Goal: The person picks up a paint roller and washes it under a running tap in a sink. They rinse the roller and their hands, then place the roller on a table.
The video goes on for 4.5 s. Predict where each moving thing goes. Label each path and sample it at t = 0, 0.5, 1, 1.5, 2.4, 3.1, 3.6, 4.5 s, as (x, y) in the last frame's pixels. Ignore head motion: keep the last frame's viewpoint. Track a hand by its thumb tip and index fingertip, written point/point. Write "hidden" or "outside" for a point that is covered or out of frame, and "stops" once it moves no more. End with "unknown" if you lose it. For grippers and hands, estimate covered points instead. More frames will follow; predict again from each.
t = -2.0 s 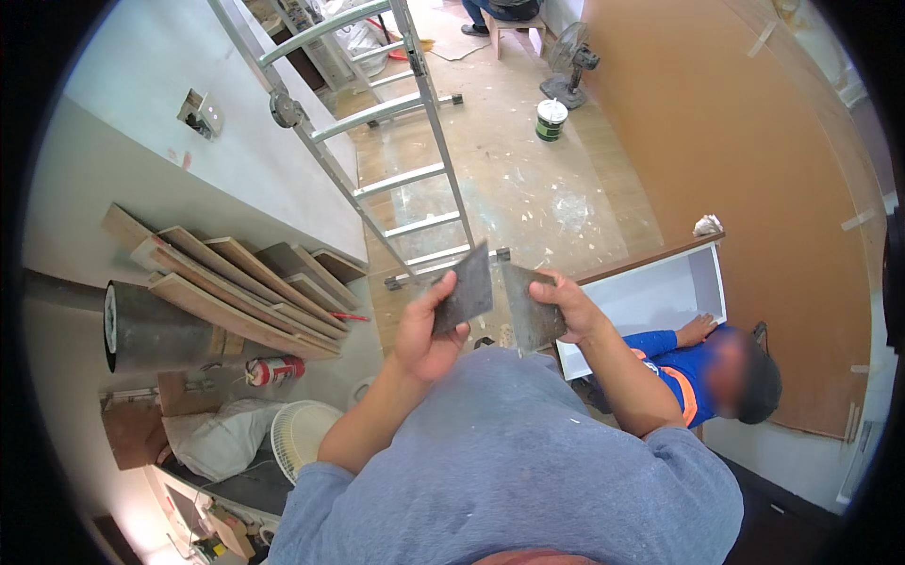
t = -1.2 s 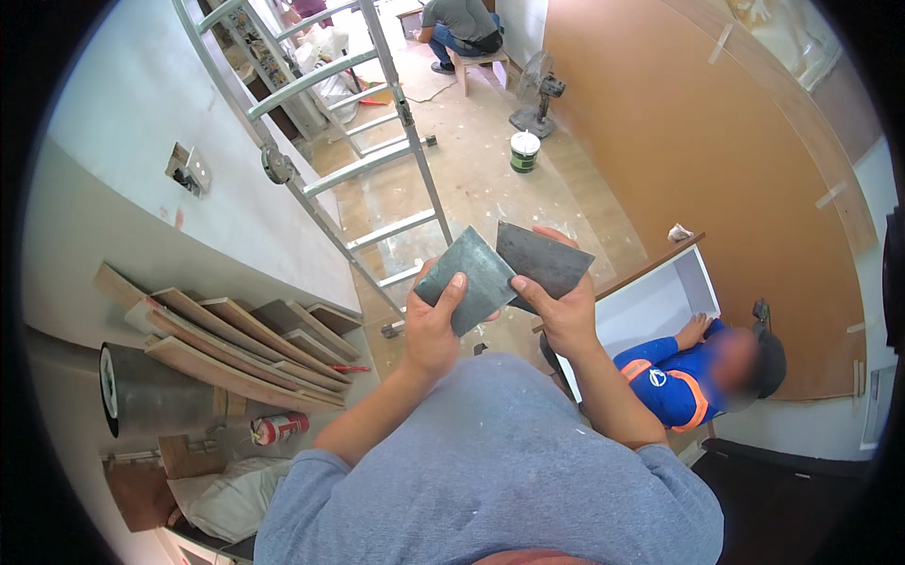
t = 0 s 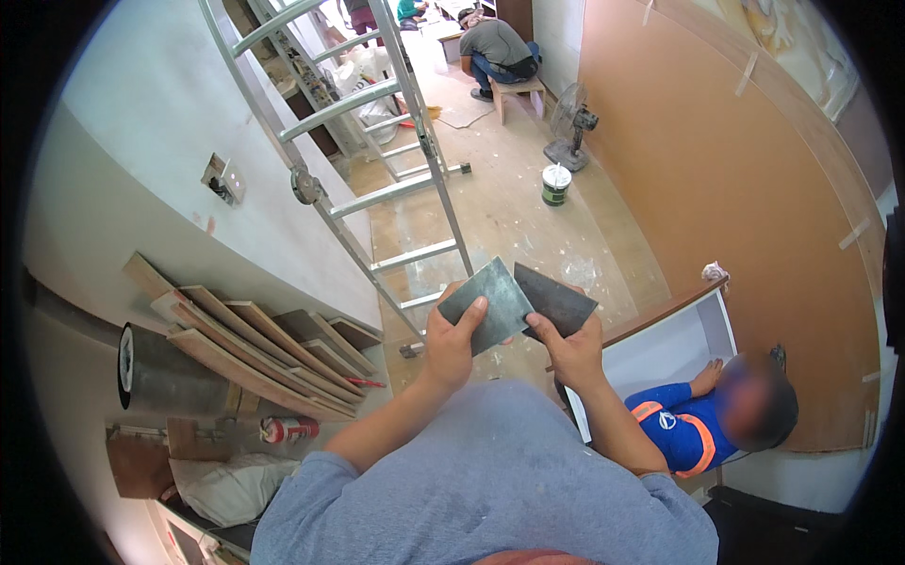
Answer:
gray metal scraper blade: (488, 304) (496, 300) (466, 202) (523, 161) (502, 62) (447, 37) (429, 26) (412, 10)
gray metal scraper blade: (554, 302) (531, 319) (547, 208) (554, 140) (570, 81) (464, 34) (451, 14) (412, 8)
left hand: (483, 298)/(490, 289) (489, 292)/(491, 285) (458, 193)/(466, 193) (516, 147)/(528, 155) (496, 58)/(500, 61) (445, 33)/(449, 39) (427, 27)/(428, 28) (413, 11)/(412, 12)
right hand: (530, 318)/(540, 290) (516, 340)/(510, 308) (555, 219)/(563, 193) (563, 139)/(549, 146) (571, 80)/(575, 78) (473, 37)/(461, 31) (456, 15)/(451, 12) (420, 11)/(413, 7)

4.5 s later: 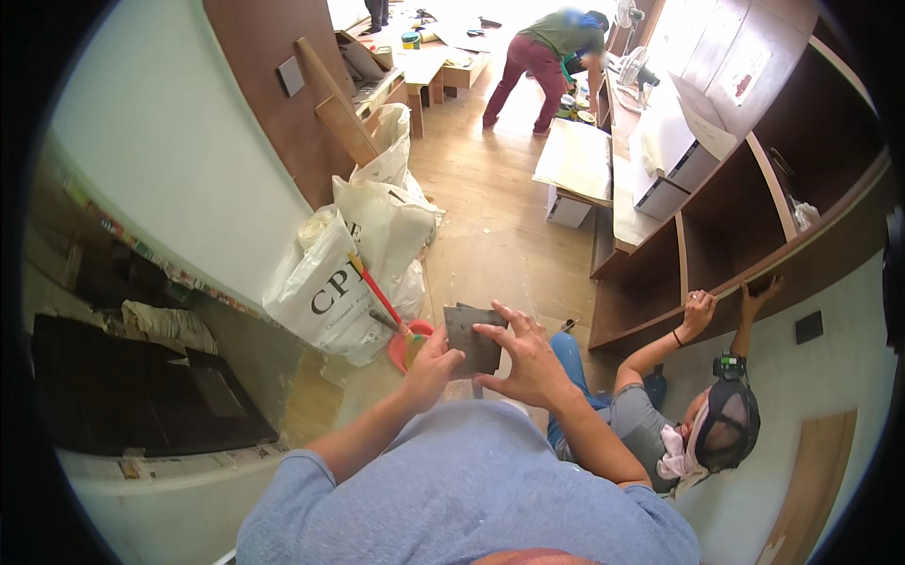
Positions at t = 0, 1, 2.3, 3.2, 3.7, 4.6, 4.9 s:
gray metal scraper blade: (470, 343) (506, 94) (428, 25) (312, 40) (277, 51) (327, 5) hidden
left hand: (464, 359)/(473, 324) (495, 97)/(497, 102) (423, 34)/(421, 38) (465, 148)/(467, 153) (467, 112)/(470, 116) outside/(367, 4) (433, 17)/(417, 29)
right hand: (484, 382)/(481, 332) (514, 117)/(508, 98) (441, 33)/(427, 27) (319, 39)/(312, 37) (277, 53)/(271, 50) (410, 6)/(382, 7) (420, 0)/(395, 9)

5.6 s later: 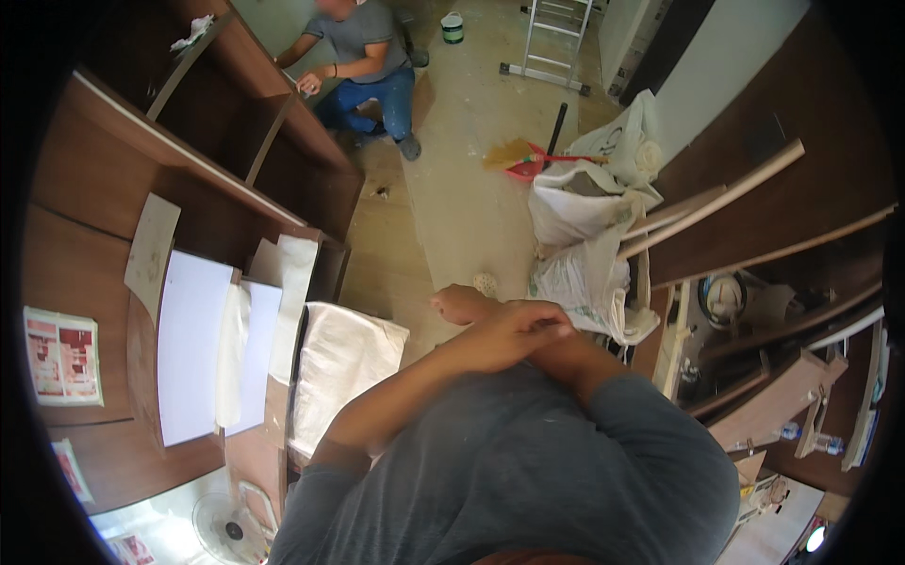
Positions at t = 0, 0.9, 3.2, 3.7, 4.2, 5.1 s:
left hand: (564, 331)/(571, 330) (548, 47)/(543, 57) unknown
right hand: (446, 313)/(445, 310) (484, 123)/(484, 123) outside outside outside outside

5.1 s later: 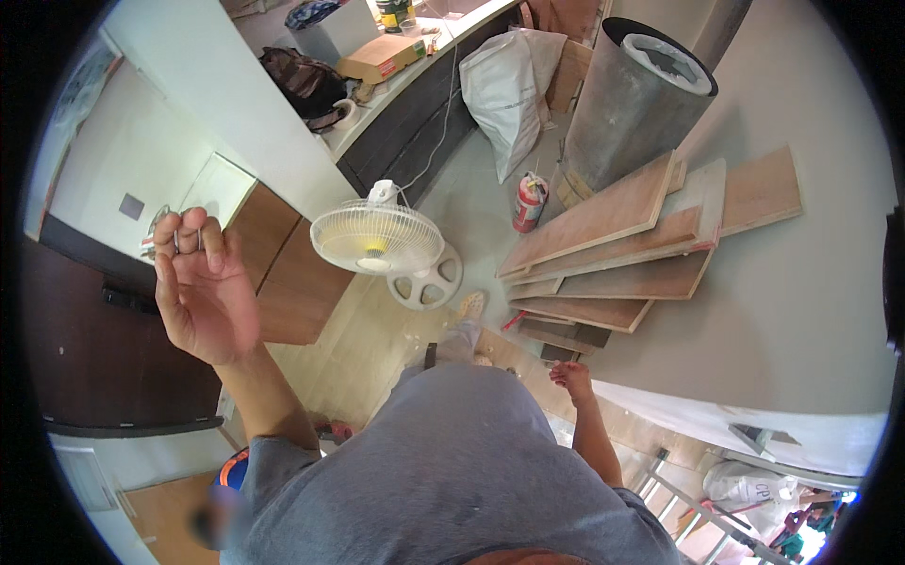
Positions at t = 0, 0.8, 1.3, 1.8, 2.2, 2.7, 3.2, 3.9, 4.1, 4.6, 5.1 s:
white woven sack of rags: (506, 96) (506, 96) (506, 96) (506, 96) (506, 96) (513, 91) (512, 78) (566, 35) (578, 22) (589, 9) (581, 30)
left hand: (157, 270)/(172, 216) (208, 127)/(220, 103) (259, 134)/(265, 130) (469, 27)/(463, 25) (502, 58)/(490, 53) (485, 90)/(479, 97) (497, 98)/(495, 102) (529, 44)/(525, 47) (544, 40)/(540, 42) (569, 40)/(568, 44) (541, 36)/(538, 38)
right hand: (557, 361)/(554, 370) (545, 238)/(539, 231) (543, 175)/(536, 169) (540, 126)/(542, 129) (557, 132)/(561, 135) (554, 129)/(559, 131) (555, 80)/(565, 92) (611, 65)/(610, 66) (627, 58)/(627, 58) (649, 49)/(650, 51) (625, 65)/(626, 68)

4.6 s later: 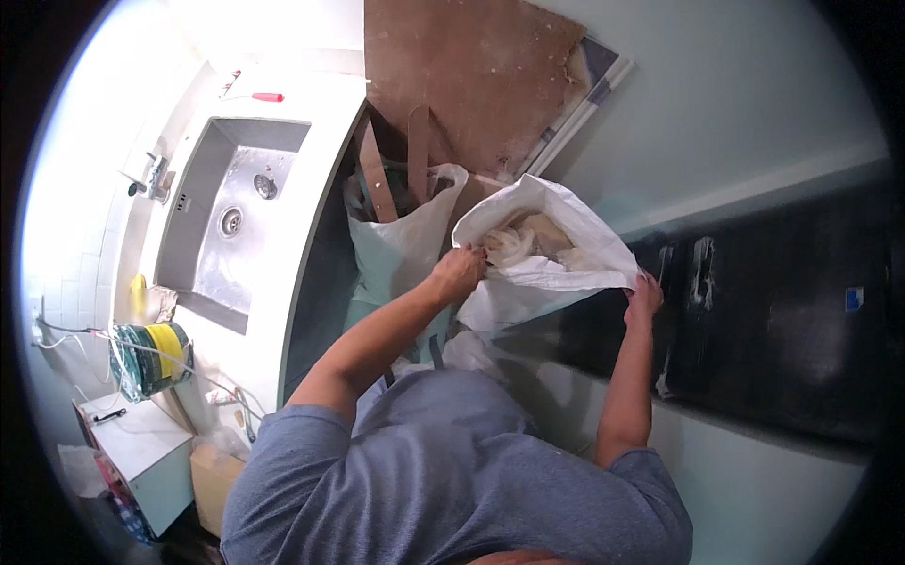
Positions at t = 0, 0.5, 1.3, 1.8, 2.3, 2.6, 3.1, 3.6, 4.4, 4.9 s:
white woven sack of rags: (540, 257) (501, 223) (441, 363) (311, 538) (311, 538) hidden hidden hidden hidden hidden
left hand: (474, 270)/(470, 272) (414, 290)/(408, 283) outside outside outside outside (202, 555)/(187, 504) outside/(192, 524) (186, 542)/(175, 497) (179, 531)/(169, 484)
right hand: (637, 271)/(636, 265) (569, 208)/(568, 206) (537, 216)/(568, 196) (466, 237)/(483, 198) (366, 206)/(373, 166) (278, 162)/(283, 126) (202, 127)/(212, 102) (176, 127)/(182, 113) (182, 124)/(189, 116) (159, 145)/(164, 128)

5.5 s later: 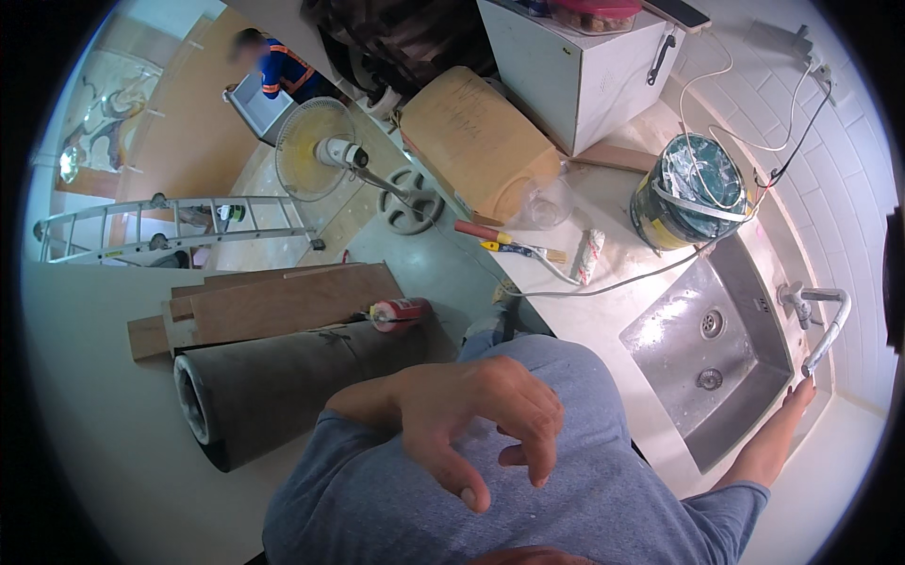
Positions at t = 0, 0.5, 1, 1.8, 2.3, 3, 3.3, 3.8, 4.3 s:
chrome tap handle: (800, 311) (800, 311) (800, 338) (802, 316) stops
left hand: (473, 515)/(535, 485) (474, 511)/(534, 482) (536, 481)/(576, 444) (780, 342)/(773, 346) (782, 335)/(769, 334) (774, 350)/(775, 336) (741, 364)/(742, 366) (675, 390)/(678, 380) (646, 397)/(649, 391)
right hand: (817, 369)/(818, 372) (822, 350)/(825, 345) (793, 332)/(796, 323) (816, 305)/(806, 312) (765, 360)/(765, 334) (778, 357)/(780, 337) (780, 325)/(777, 310) (820, 303)/(827, 311) (802, 354)/(804, 338)

